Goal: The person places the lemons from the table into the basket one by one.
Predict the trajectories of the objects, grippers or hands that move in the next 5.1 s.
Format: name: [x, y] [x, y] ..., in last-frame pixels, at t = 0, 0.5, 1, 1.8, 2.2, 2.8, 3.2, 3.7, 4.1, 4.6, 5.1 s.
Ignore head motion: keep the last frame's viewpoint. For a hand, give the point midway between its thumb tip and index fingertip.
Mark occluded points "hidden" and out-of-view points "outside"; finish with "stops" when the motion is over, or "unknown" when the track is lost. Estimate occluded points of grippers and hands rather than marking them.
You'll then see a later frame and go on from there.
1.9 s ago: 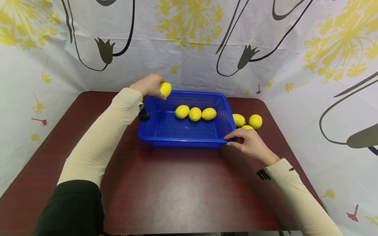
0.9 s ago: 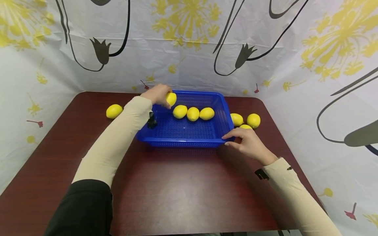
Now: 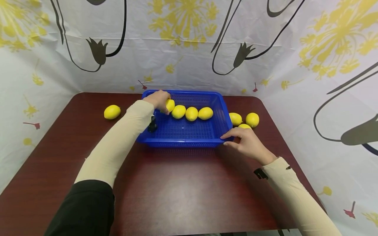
yellow lemon: [169, 106] [169, 109] [169, 110] [168, 111] stops
left hand: [173, 107] [172, 109] [172, 110] [172, 112] [172, 112] [172, 112] [171, 111] [172, 107] [172, 103] [170, 99] [159, 94]

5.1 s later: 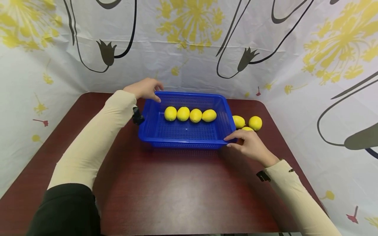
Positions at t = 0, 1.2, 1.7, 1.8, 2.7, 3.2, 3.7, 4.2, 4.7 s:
left hand: [165, 95] [132, 104] [125, 108] [126, 109] [124, 116] stops

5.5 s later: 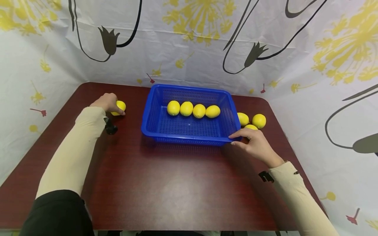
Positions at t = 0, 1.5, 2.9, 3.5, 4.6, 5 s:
yellow lemon: [119, 108] [132, 88] [166, 98] [166, 107] [165, 113] [165, 115]
left hand: [123, 110] [138, 89] [170, 102] [171, 108] [172, 112] [171, 113]

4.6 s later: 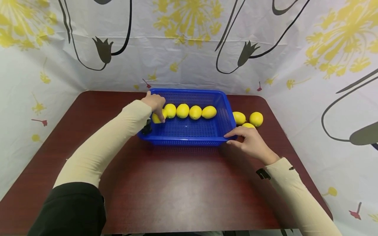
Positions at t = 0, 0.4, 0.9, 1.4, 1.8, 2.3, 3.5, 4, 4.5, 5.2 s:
left hand: [167, 114] [167, 116] [166, 118] [166, 119] [166, 118] [166, 107] [154, 98] [148, 114] [147, 131] [149, 139]

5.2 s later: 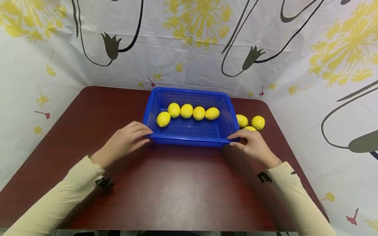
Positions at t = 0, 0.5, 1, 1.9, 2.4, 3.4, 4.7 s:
right hand: [233, 142] [233, 142] [236, 139] [253, 120] [253, 127] [252, 131] [251, 135]

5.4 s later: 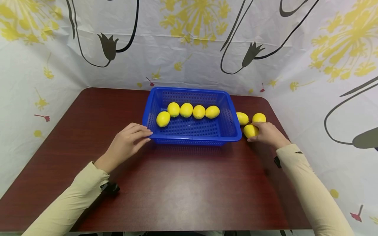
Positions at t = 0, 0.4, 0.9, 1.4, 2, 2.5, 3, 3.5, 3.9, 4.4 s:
yellow lemon: [251, 132] [254, 127] [258, 119] [253, 115] [238, 110] [217, 106] [193, 101] [180, 105] [177, 110] [176, 115]
right hand: [252, 133] [255, 130] [259, 121] [253, 117] [239, 112] [218, 108] [195, 103] [181, 107] [179, 112] [178, 117]

